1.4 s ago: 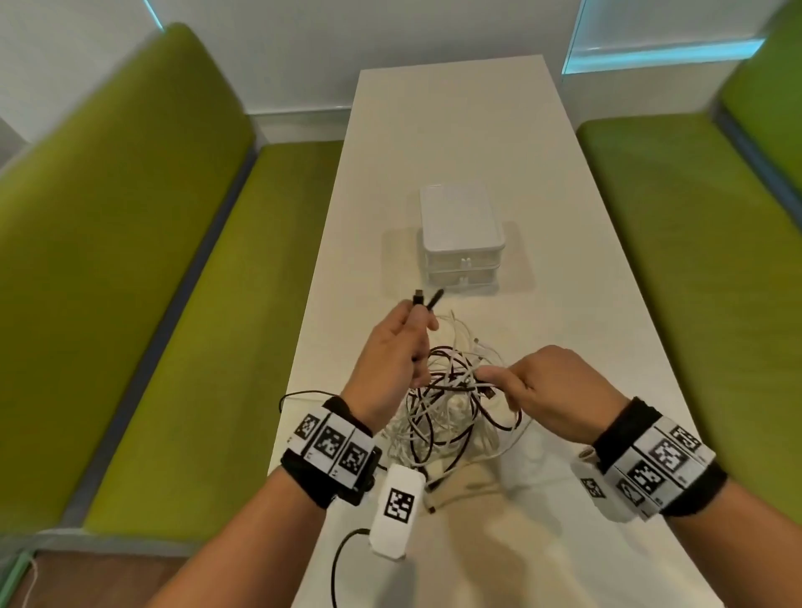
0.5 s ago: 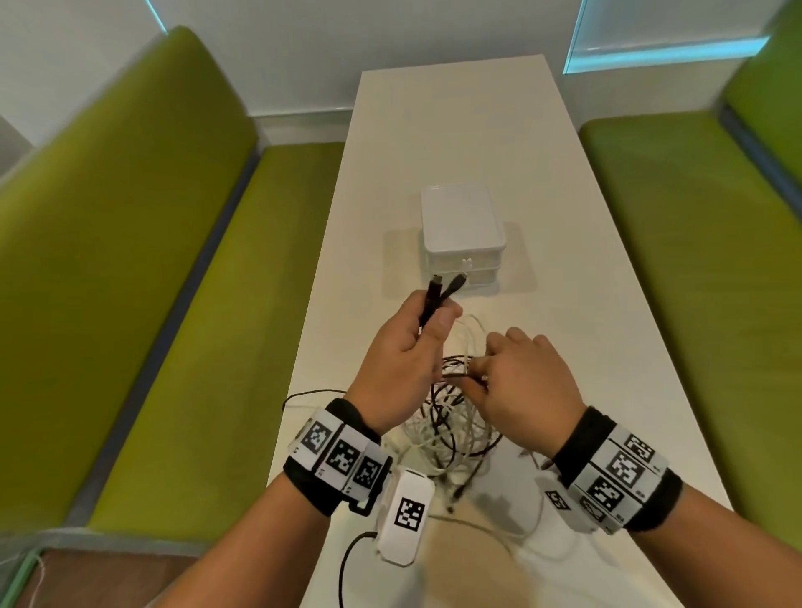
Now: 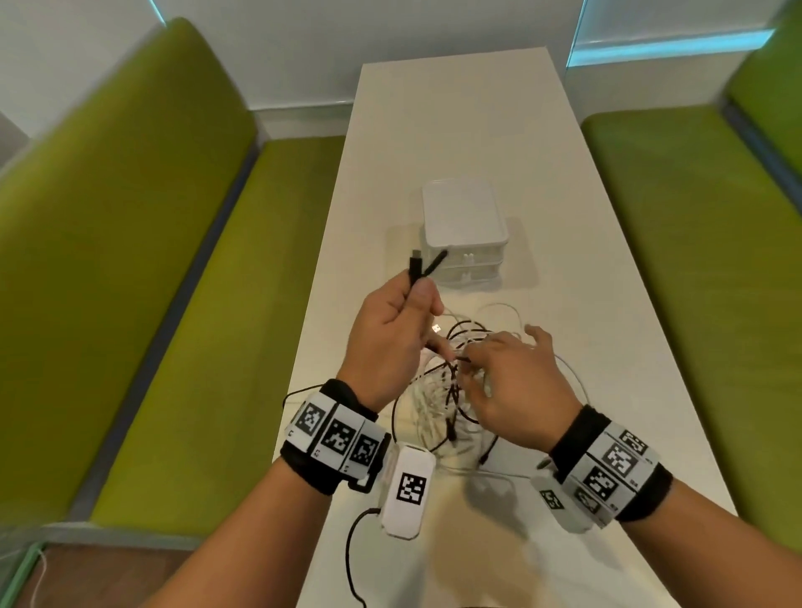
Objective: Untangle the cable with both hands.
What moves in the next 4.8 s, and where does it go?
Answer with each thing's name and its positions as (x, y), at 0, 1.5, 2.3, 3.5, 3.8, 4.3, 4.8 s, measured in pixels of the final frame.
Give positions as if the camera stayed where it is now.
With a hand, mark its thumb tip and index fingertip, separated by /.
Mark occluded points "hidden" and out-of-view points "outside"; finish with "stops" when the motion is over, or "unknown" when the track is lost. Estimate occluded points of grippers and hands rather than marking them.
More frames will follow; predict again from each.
tangled black and white cables: (451, 389) (452, 397) (454, 359) (488, 386) (475, 351) (467, 355) (498, 405)
left hand: (428, 280)/(437, 311) (431, 350)/(402, 344) (401, 334)/(375, 341) (402, 376)/(378, 372) (360, 336)/(342, 341) (394, 336)/(369, 332) (387, 339)/(387, 326)
right hand: (462, 374)/(458, 368) (451, 378)/(434, 355) (540, 328)/(507, 322) (506, 328)/(488, 324) (538, 336)/(519, 329) (443, 361)/(442, 349) (472, 361)/(472, 374)

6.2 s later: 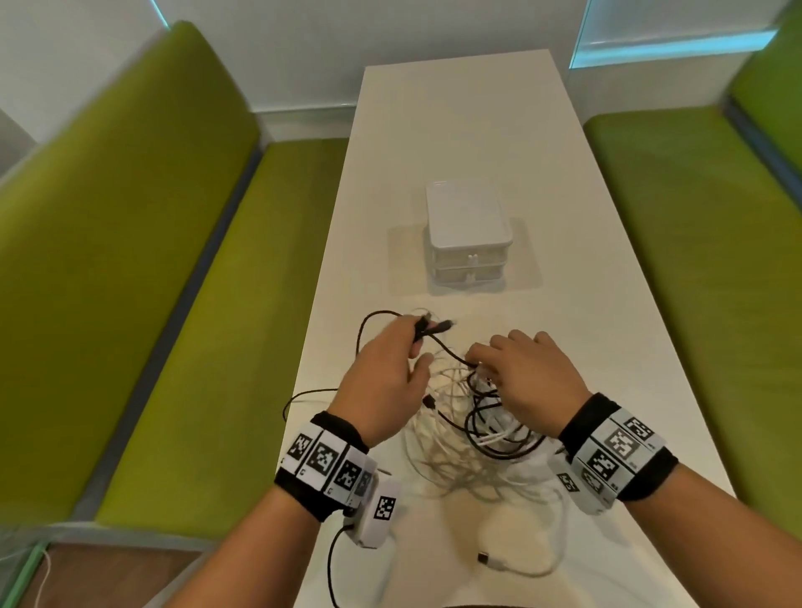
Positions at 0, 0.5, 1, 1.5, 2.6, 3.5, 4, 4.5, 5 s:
tangled black and white cables: (474, 414) (473, 398) (474, 400) (477, 432) (475, 374) (474, 363) (466, 406) (469, 371) (461, 399)
left hand: (431, 353)/(428, 338) (436, 356)/(422, 360) (440, 369)/(434, 356) (464, 374)/(458, 365) (400, 353)/(389, 349) (368, 330)/(345, 338) (426, 338)/(424, 332) (359, 339)/(350, 342) (440, 371)/(430, 367)
right hand: (486, 362)/(471, 362) (494, 337)/(506, 361) (511, 356)/(519, 371) (471, 378)/(464, 385) (541, 361)/(522, 353) (497, 344)/(500, 335) (436, 379)/(439, 371) (470, 351)/(471, 355) (476, 372)/(459, 366)

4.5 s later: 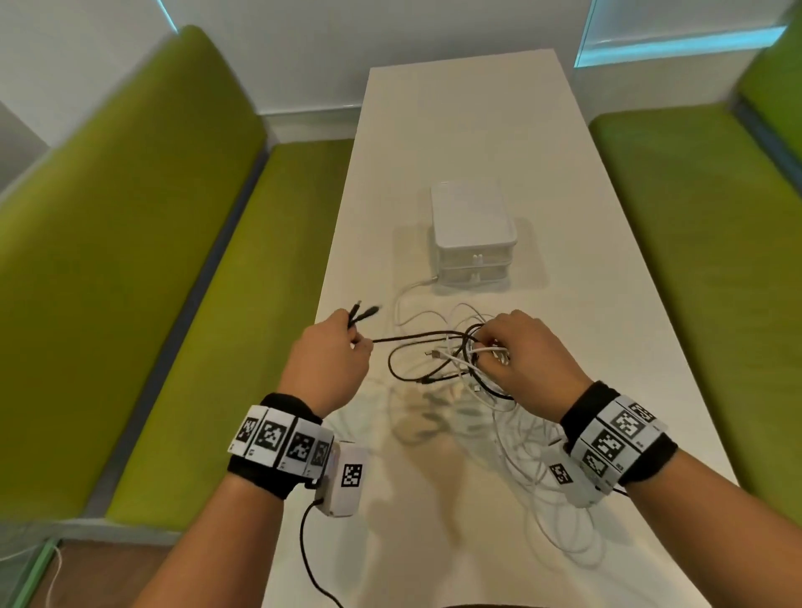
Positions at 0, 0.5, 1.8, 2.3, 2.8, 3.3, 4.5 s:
tangled black and white cables: (474, 370) (466, 397) (458, 375) (464, 397) (462, 376) (461, 393) (486, 418)
left hand: (365, 338)/(355, 341) (445, 370)/(436, 366) (394, 329)/(394, 329) (435, 341)/(428, 343) (404, 341)/(397, 342) (436, 358)/(443, 346) (442, 362)/(426, 354)
right hand: (475, 351)/(476, 354) (481, 371)/(464, 365) (502, 397)/(481, 385) (466, 366)/(466, 343) (511, 362)/(516, 348) (450, 370)/(430, 339) (463, 368)/(471, 366)

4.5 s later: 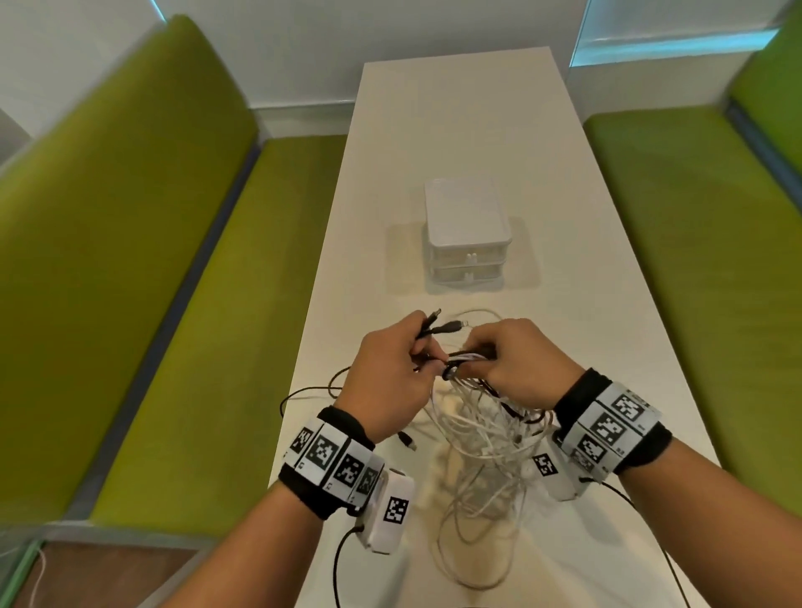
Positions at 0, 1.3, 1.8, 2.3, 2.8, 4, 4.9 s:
tangled black and white cables: (479, 420) (460, 389) (455, 403) (469, 421) (467, 408) (467, 405) (454, 393)
left hand: (434, 363)/(419, 355) (402, 341)/(399, 345) (441, 353)/(426, 346) (432, 379)/(420, 384) (420, 358)/(404, 353) (418, 342)/(399, 350) (393, 348)/(372, 351)
right hand: (456, 369)/(464, 367) (511, 345)/(520, 349) (456, 366)/(449, 332) (475, 354)/(464, 363) (499, 350)/(493, 320) (502, 333)/(485, 328) (516, 330)/(505, 323)

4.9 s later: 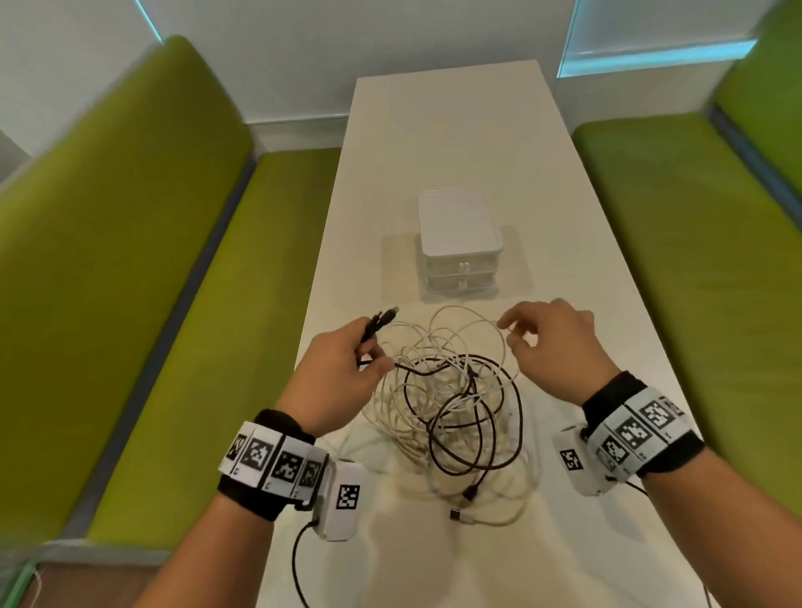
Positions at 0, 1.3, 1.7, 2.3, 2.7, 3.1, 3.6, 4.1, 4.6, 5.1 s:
tangled black and white cables: (449, 401) (463, 421) (486, 413) (503, 395) (460, 407) (457, 400) (470, 388) (458, 378) (444, 384) (450, 381)
left hand: (388, 357)/(367, 361) (355, 377)/(345, 350) (284, 318)/(299, 340) (196, 295)/(174, 303) (442, 361)/(431, 348) (416, 349)/(409, 344) (450, 364)/(419, 355) (403, 337)/(412, 332) (417, 320)/(429, 326) (427, 347)/(435, 337)
right hand: (509, 337)/(497, 331) (456, 368)/(463, 374) (516, 343)/(535, 368) (547, 338)/(534, 336) (443, 360)/(433, 349) (459, 392)/(470, 345) (500, 353)/(486, 348) (485, 393)/(515, 392) (438, 370)/(456, 350) (478, 386)/(462, 381)

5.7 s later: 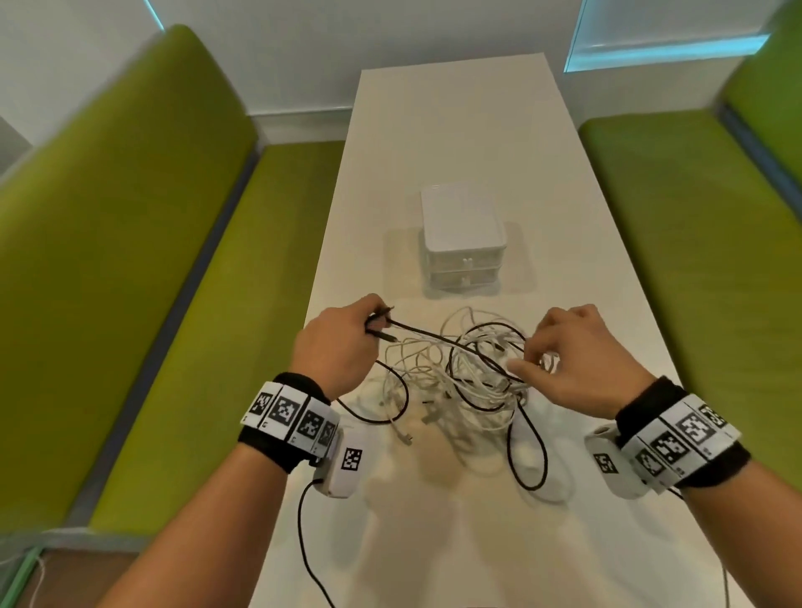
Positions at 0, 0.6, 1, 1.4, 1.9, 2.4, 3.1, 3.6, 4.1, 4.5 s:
tangled black and white cables: (474, 374) (454, 369) (453, 387) (452, 379) (443, 374) (460, 368) (458, 381) (453, 374) (438, 381) (450, 392)
left hand: (373, 315)/(382, 318) (378, 341)/(375, 341) (323, 287)/(307, 303) (433, 364)/(425, 358) (419, 344)/(393, 343) (373, 303)/(349, 309) (443, 366)/(445, 360) (363, 312)/(358, 317) (365, 287)/(337, 289) (436, 350)/(433, 342)
right hand: (509, 368)/(532, 378) (483, 342)/(506, 361) (467, 341)/(481, 370) (436, 365)/(438, 349) (467, 390)/(463, 381) (513, 388)/(497, 382) (463, 421)/(477, 390) (518, 390)/(482, 393) (444, 353)/(447, 357) (451, 360)/(433, 367)

